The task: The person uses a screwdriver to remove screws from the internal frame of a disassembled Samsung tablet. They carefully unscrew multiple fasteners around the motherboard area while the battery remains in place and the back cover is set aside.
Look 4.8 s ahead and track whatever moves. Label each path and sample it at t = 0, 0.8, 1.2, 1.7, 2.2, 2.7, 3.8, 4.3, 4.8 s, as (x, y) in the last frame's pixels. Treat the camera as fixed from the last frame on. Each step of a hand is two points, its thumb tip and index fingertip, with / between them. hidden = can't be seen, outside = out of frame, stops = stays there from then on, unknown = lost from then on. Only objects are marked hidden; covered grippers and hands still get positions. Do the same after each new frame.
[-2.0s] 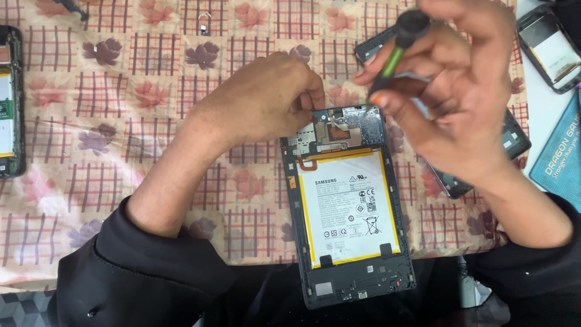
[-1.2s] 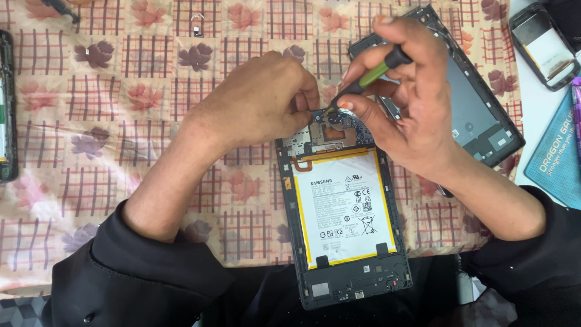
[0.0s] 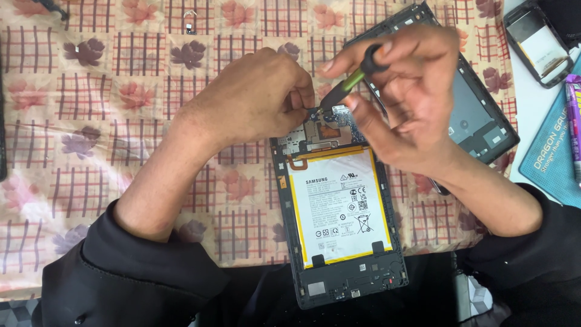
green and black screwdriver: (350, 84) (358, 82) (377, 73) (369, 78) (358, 83) (363, 82) (428, 50) (386, 106) (399, 89)
left hand: (292, 112)/(303, 104) (299, 99)/(305, 104) (297, 105)/(305, 109) (298, 103)/(311, 104) (297, 103)/(311, 103) (301, 100)/(314, 101) (313, 106)/(312, 104) (336, 103)/(339, 98) (333, 105)/(329, 102)
right hand: (344, 99)/(383, 59) (346, 94)/(396, 60) (365, 83)/(418, 50) (361, 89)/(415, 52) (346, 100)/(403, 55) (362, 85)/(398, 44) (391, 60)/(402, 21) (350, 110)/(343, 83) (369, 77)/(361, 74)

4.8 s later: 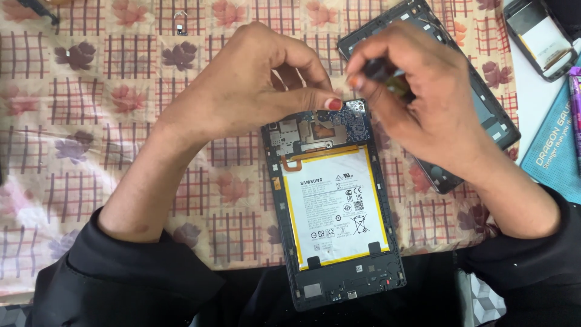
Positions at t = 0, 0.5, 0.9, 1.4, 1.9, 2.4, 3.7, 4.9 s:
green and black screwdriver: (394, 84) (397, 46) (353, 105) (338, 104) (326, 115) (313, 118) (310, 111) (315, 114)
left hand: (327, 101)/(323, 99) (276, 129)/(290, 107) (276, 127)/(290, 103) (279, 132)/(291, 101) (271, 131)/(289, 105) (271, 125)/(286, 95) (291, 142)/(296, 119) (300, 131)/(312, 105)
right hand: (363, 72)/(355, 69) (395, 53)/(392, 18) (353, 106)/(399, 67) (331, 125)/(384, 73) (321, 132)/(371, 92) (301, 138)/(348, 94) (333, 118)/(341, 81) (330, 133)/(347, 86)

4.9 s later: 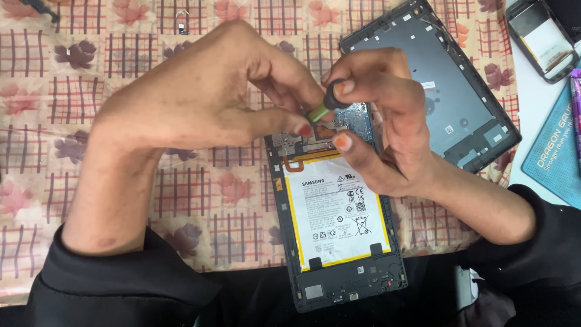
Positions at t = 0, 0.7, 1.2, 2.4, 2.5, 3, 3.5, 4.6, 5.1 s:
green and black screwdriver: (318, 114) (330, 111) (333, 115) (326, 116) (326, 115) (329, 113) (327, 149) (210, 231) (333, 108)
left hand: (303, 131)/(314, 104) (266, 115)/(273, 103) (272, 133)/(285, 123) (267, 122)/(276, 118) (264, 125)/(273, 122) (269, 127)/(279, 118) (264, 127)/(277, 121) (265, 126)/(270, 121) (269, 124)/(272, 124)
right hand: (333, 133)/(352, 86) (321, 137)/(371, 90) (329, 128)/(381, 90) (317, 136)/(366, 92) (319, 137)/(368, 94) (324, 134)/(372, 89) (333, 133)/(354, 97) (251, 272)/(220, 262) (319, 117)/(322, 100)

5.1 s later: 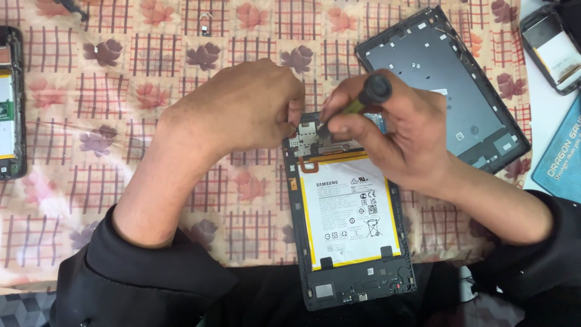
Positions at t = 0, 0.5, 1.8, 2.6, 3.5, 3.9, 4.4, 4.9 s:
green and black screwdriver: (350, 110) (339, 111) (324, 116) (329, 130) (380, 71) (371, 64) (378, 57) (411, 43)
left hand: (283, 125)/(286, 125) (283, 126)/(288, 125) (281, 129)/(283, 119) (284, 127)/(290, 125) (289, 143)/(292, 135) (351, 102)/(347, 87) (358, 93)/(345, 64) (285, 112)/(294, 104)
right hand: (335, 119)/(338, 102) (328, 123)/(329, 104) (319, 129)/(345, 80) (322, 144)/(353, 107) (372, 87)/(429, 36) (360, 94)/(385, 18) (373, 87)/(384, 20) (419, 63)/(421, 19)

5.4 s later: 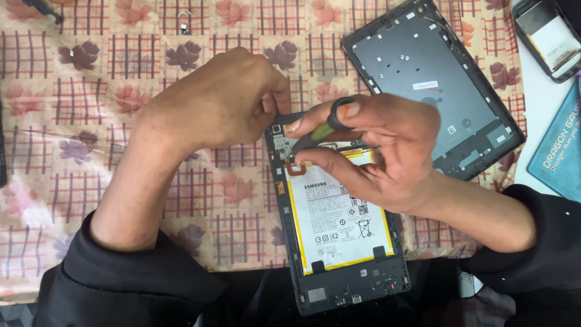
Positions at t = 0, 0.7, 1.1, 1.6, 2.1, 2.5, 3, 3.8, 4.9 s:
green and black screwdriver: (319, 134) (309, 133) (301, 126) (290, 124) (293, 138) (288, 158) (295, 143) (300, 136) (364, 112)
opened Samsung tablet with exposed battery: (338, 209) (341, 221) stops
left hand: (261, 115)/(280, 106) (262, 130)/(284, 120) (264, 134)/(279, 123) (257, 137)/(257, 132) (263, 141)/(280, 124) (257, 143)/(276, 127) (266, 150)/(274, 137) (264, 155)/(273, 135) (301, 137)/(311, 123)
right hand: (311, 160)/(331, 108) (300, 156)/(331, 110) (289, 150)/(322, 101) (287, 148)/(302, 105) (288, 166)/(299, 140) (290, 168)/(294, 150) (298, 155)/(311, 127) (312, 148)/(327, 117) (329, 129)/(322, 109)

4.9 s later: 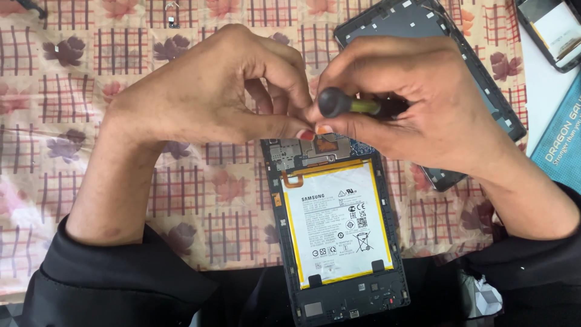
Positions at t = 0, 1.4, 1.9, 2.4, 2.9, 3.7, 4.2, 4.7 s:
green and black screwdriver: (363, 106) (338, 109) (297, 156) (301, 153) (297, 161) (294, 166) stops
left hand: (297, 133)/(307, 118) (274, 142)/(288, 109) (274, 139)/(289, 113) (279, 140)/(290, 113) (275, 143)/(288, 111) (264, 158)/(292, 119) (262, 155)/(292, 123) (264, 160)/(300, 117)
right hand: (326, 124)/(319, 103) (339, 94)/(305, 104) (294, 174)/(297, 140) (293, 170)/(299, 130) (290, 194)/(313, 149) (295, 192)/(310, 162) (298, 183)/(307, 165) (297, 189)/(301, 171)

